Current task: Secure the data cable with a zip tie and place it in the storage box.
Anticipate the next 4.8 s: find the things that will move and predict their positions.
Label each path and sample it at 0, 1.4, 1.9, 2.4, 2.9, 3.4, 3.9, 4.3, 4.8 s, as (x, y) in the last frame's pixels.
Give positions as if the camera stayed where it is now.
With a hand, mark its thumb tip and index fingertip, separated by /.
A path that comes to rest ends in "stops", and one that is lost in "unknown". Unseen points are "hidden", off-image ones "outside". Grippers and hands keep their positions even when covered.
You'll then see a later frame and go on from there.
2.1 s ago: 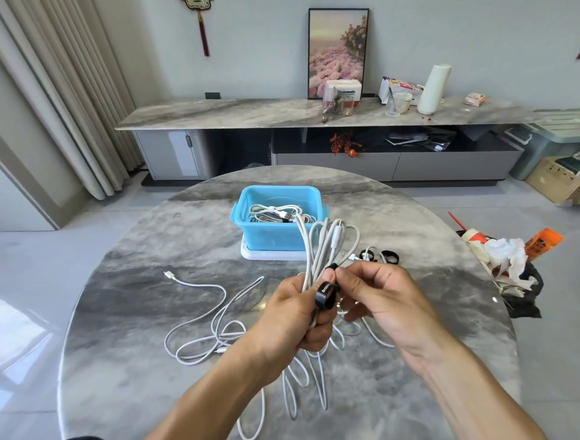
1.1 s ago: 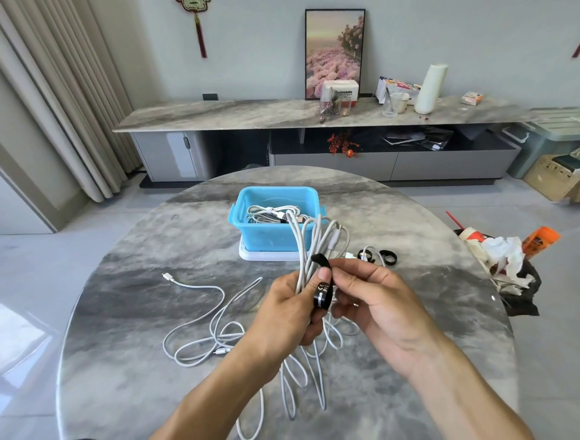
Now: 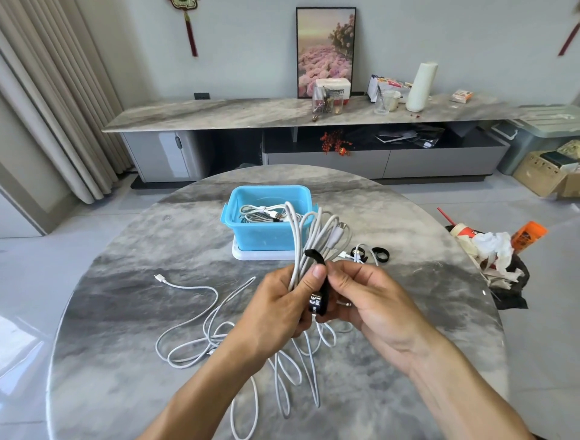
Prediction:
white data cable: (310, 263) (308, 268) (313, 268) (318, 264) (312, 261) (324, 266) (351, 318) (375, 365) (360, 328)
black velcro cable tie: (318, 290) (319, 282) (302, 278) (314, 285) (310, 278) (314, 276) (336, 324) (356, 348) (354, 301)
left hand: (323, 267)/(315, 295) (309, 287)/(299, 304) (319, 291)/(310, 305) (308, 259)/(310, 312) (300, 253)/(299, 283) (307, 257)/(307, 275) (332, 317)/(341, 308) (357, 360)/(352, 352) (351, 309)/(342, 311)
right hand: (325, 270)/(311, 285) (324, 270)/(320, 274) (303, 278)/(306, 286) (311, 276)/(315, 289) (308, 292)/(307, 283) (325, 294)/(315, 294) (344, 268)/(317, 290) (345, 339)/(331, 312) (350, 298)/(348, 300)

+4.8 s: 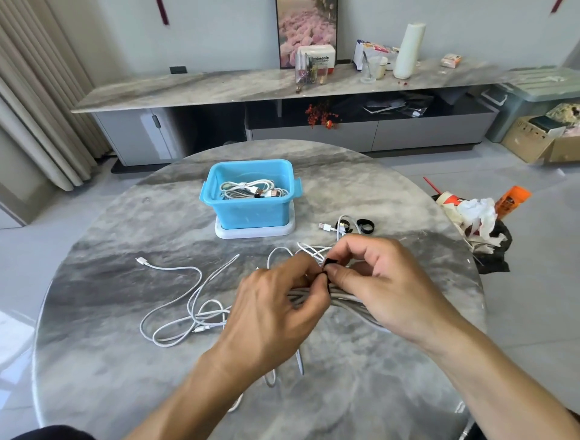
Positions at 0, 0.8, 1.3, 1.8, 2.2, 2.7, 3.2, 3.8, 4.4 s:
white data cable: (333, 296) (332, 314) (336, 293) (310, 280) (317, 281) (299, 292) (281, 274) (242, 157) (240, 190)
black velcro cable tie: (328, 270) (329, 300) (328, 282) (317, 270) (323, 277) (303, 288) (288, 272) (251, 158) (253, 185)
left hand: (324, 278)/(316, 280) (341, 330)/(328, 304) (330, 292)/(330, 279) (325, 284)/(311, 280) (318, 281)/(314, 283) (301, 282)/(296, 287) (276, 255)/(282, 264) (165, 202)/(190, 198) (170, 188)/(195, 188)
right hand: (323, 267)/(322, 269) (323, 267)/(325, 272) (324, 263)/(324, 267) (315, 265)/(318, 272) (321, 263)/(324, 268) (308, 273)/(301, 284) (293, 281)/(279, 256) (260, 167)/(257, 154) (257, 179)/(269, 195)

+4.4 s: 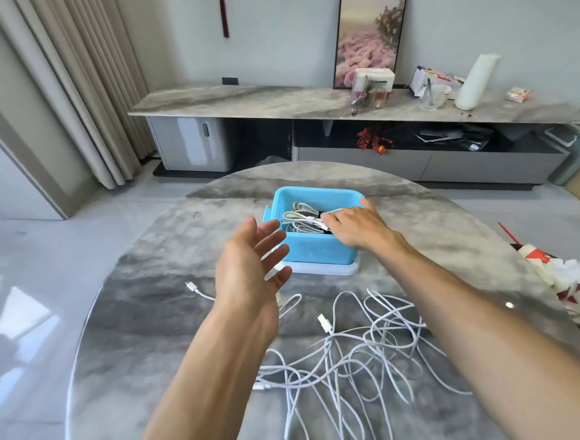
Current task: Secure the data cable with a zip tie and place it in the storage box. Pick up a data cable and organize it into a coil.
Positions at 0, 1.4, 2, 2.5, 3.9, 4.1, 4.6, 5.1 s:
white data cable: (308, 220) (357, 235) stops
black velcro cable tie: (322, 216) (353, 228) stops
white data cable: (394, 327) (411, 277) (412, 245) (378, 320) (406, 269) (375, 308) (387, 277) (410, 299)
left hand: (256, 223)/(284, 226) (329, 243)/(350, 280) (372, 282)/(349, 311) (399, 297)/(374, 313) (303, 233)/(326, 250) (354, 258)/(378, 296) (385, 276)/(407, 305) (413, 300)/(427, 351)
right hand: (329, 211)/(337, 229) (528, 257)/(520, 259) (497, 251)/(480, 261) (402, 298)/(383, 299) (467, 300)/(458, 314) (445, 278)/(434, 251) (418, 280)/(398, 296) (512, 280)/(415, 268)

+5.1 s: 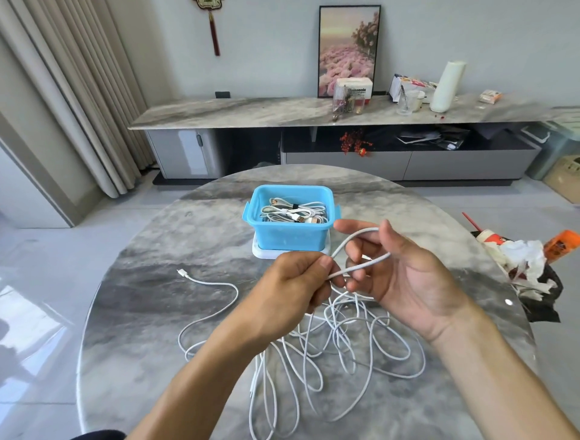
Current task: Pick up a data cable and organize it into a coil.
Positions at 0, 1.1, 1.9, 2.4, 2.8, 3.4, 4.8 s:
white data cable: (353, 267) (335, 247) (346, 259) (371, 290) (252, 209) (352, 264) (380, 286)
left hand: (331, 254)/(340, 290) (319, 241)/(315, 271) (341, 262)/(331, 294) (366, 281)/(365, 310) (247, 200)/(263, 216) (344, 264)/(341, 294) (374, 282)/(370, 323)
right hand: (375, 226)/(332, 230) (363, 234)/(358, 250) (359, 224)/(342, 222) (400, 206)/(369, 242) (340, 288)/(356, 309) (392, 212)/(387, 247) (373, 229)/(362, 217)

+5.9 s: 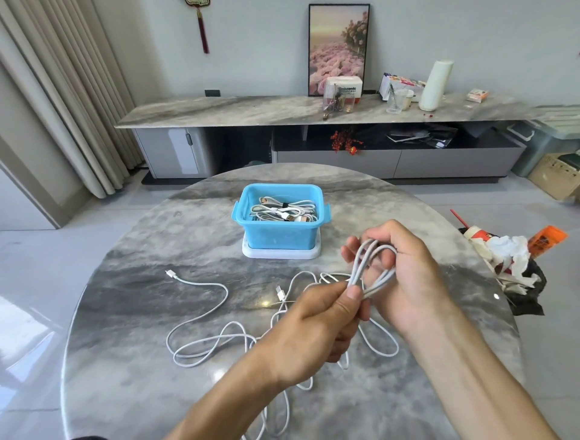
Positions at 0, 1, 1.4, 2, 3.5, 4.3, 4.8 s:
white data cable: (361, 277) (343, 262) (238, 210) (320, 228) (358, 286) (358, 258) (202, 198)
left hand: (355, 283)/(355, 316) (324, 259)/(330, 290) (230, 209)/(246, 229) (312, 247)/(309, 271) (360, 300)/(358, 322) (343, 257)/(338, 305) (195, 189)/(221, 217)
right hand: (359, 230)/(369, 247) (379, 201)/(313, 230) (294, 315)/(312, 326) (349, 232)/(336, 224) (360, 216)/(348, 209) (415, 192)/(368, 190) (323, 291)/(331, 303)

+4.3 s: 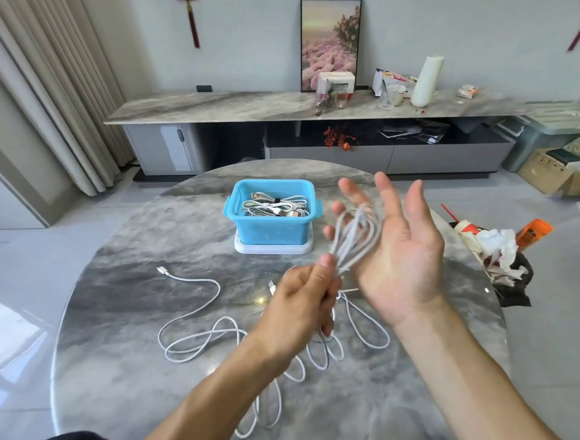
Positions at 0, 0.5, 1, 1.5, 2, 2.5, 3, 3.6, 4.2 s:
white data cable: (346, 249) (190, 191) (333, 240) (300, 218) (317, 236) (317, 256) (343, 261) (368, 281) (277, 196)
left hand: (332, 249)/(326, 297) (183, 182)/(209, 210) (321, 249)/(309, 282) (292, 228)/(302, 254) (313, 241)/(303, 274) (318, 271)/(307, 298) (345, 277)/(346, 299) (361, 278)/(353, 318) (273, 212)/(285, 254)
right hand: (401, 184)/(356, 182) (312, 283)/(320, 295) (382, 206)/(392, 191) (324, 227)/(319, 221) (336, 220)/(334, 221) (333, 232)/(338, 219) (351, 208)/(340, 194) (391, 188)/(383, 235) (270, 273)/(255, 262)

